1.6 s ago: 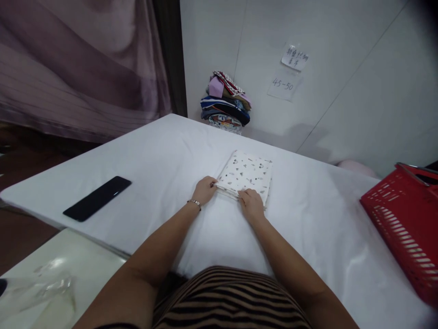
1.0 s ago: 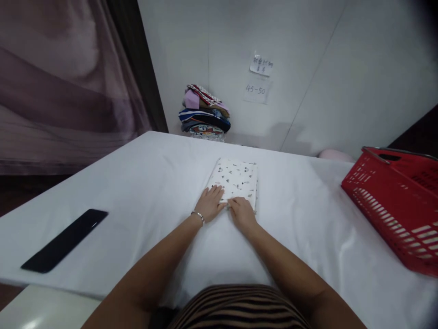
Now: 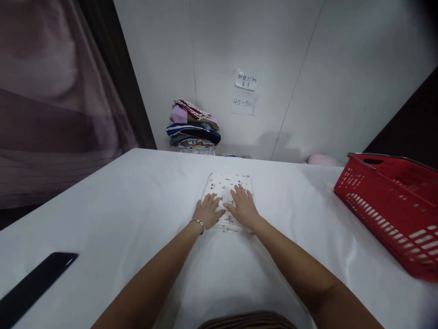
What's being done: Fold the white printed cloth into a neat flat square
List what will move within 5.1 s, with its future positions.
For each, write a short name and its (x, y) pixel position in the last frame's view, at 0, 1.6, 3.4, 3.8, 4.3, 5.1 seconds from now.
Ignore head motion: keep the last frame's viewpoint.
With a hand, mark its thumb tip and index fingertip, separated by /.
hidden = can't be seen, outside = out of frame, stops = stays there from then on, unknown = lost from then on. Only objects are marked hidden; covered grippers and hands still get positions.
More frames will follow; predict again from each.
white printed cloth: (227, 198) (227, 200) (231, 203) (234, 202) stops
left hand: (224, 209)/(220, 198) (208, 203)/(202, 198) unknown
right hand: (227, 205)/(231, 192) (239, 193)/(242, 186) (262, 206)/(264, 209) (276, 208)/(267, 213) (272, 222)/(270, 211) (274, 221)/(272, 211)

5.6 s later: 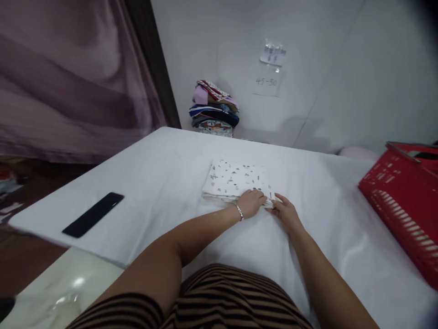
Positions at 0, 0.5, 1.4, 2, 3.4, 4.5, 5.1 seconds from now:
left hand: (261, 203)/(266, 200) (225, 199)/(228, 194) (209, 192)/(212, 191) (211, 196)/(213, 195) (224, 199)/(225, 189) (227, 174)/(223, 166) (217, 183)/(210, 178)
right hand: (272, 200)/(274, 194) (272, 201)/(272, 195) (254, 197)/(251, 198) (257, 200)/(254, 200) (251, 181)/(256, 174) (249, 172)/(254, 166) (269, 193)/(274, 186)

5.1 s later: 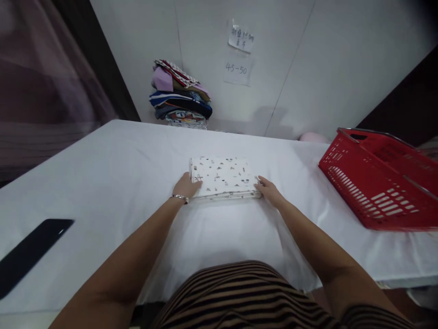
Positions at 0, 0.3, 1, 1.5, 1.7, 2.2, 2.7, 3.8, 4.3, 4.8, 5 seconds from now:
right hand: (255, 184)/(258, 176) (248, 190)/(252, 182) (246, 204)/(249, 189) (242, 205)/(249, 187) (241, 204)/(250, 186) (243, 206)/(250, 187) (246, 205)/(249, 189) (249, 199)/(253, 187) (250, 201)/(248, 193) (230, 196)/(227, 194) (226, 195)/(225, 198)

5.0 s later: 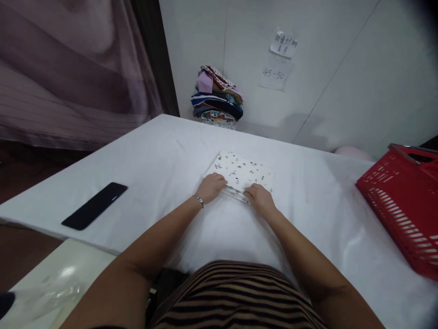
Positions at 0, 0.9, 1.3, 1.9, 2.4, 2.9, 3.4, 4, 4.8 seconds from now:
left hand: (225, 185)/(228, 185) (212, 188)/(219, 183) (214, 190)/(223, 188) (239, 195)/(239, 184) (239, 179)/(233, 169) (234, 176)/(226, 165) (237, 171)/(228, 161) stops
right hand: (247, 192)/(245, 195) (247, 202)/(241, 195) (263, 204)/(253, 196) (252, 203)/(248, 190) (246, 210)/(245, 194) (248, 175)/(252, 166) (252, 173)/(259, 165) (244, 169)/(250, 162) (246, 167)/(251, 161)

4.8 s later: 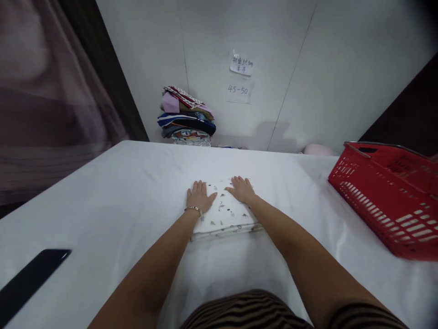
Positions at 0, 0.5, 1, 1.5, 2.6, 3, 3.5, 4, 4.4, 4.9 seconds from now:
white printed cloth: (223, 206) (228, 205) (230, 204) (234, 189) stops
left hand: (216, 193)/(205, 184) (204, 188)/(193, 182) (206, 185)/(196, 187) (212, 185)/(200, 175) (227, 204)/(229, 204) (227, 207)/(228, 206) (225, 208)/(226, 208) (215, 211)/(216, 208) (199, 206)/(200, 205) (202, 211)/(200, 203)
right hand: (228, 188)/(231, 179) (250, 185)/(255, 178) (253, 181)/(257, 177) (258, 181)/(264, 178) (253, 203)/(249, 202) (255, 206)/(250, 205) (253, 208)/(249, 207) (238, 209)/(234, 205) (215, 209)/(213, 207) (205, 205)/(204, 207)

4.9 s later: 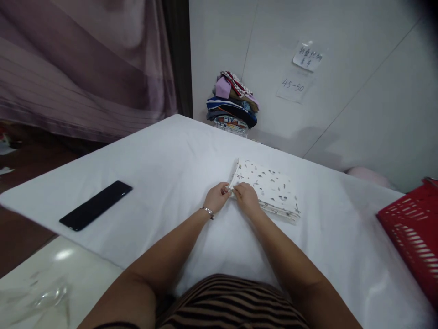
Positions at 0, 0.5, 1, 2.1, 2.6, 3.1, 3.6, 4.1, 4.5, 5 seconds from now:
left hand: (230, 193)/(230, 186) (229, 193)/(229, 184) (225, 188)/(226, 183) (229, 195)/(230, 197) (228, 195)/(228, 197) (229, 188)/(228, 189) (231, 189)/(229, 189) (230, 189)/(228, 184) (234, 185)/(228, 181) (234, 193)/(228, 183)
right hand: (235, 190)/(232, 191) (234, 194)/(231, 193) (239, 187)/(237, 187) (236, 192)/(234, 193) (233, 196)/(232, 194) (233, 198)/(231, 192) (263, 208)/(259, 198) (299, 206)/(296, 209) (292, 201)/(291, 208) (295, 207)/(295, 211)

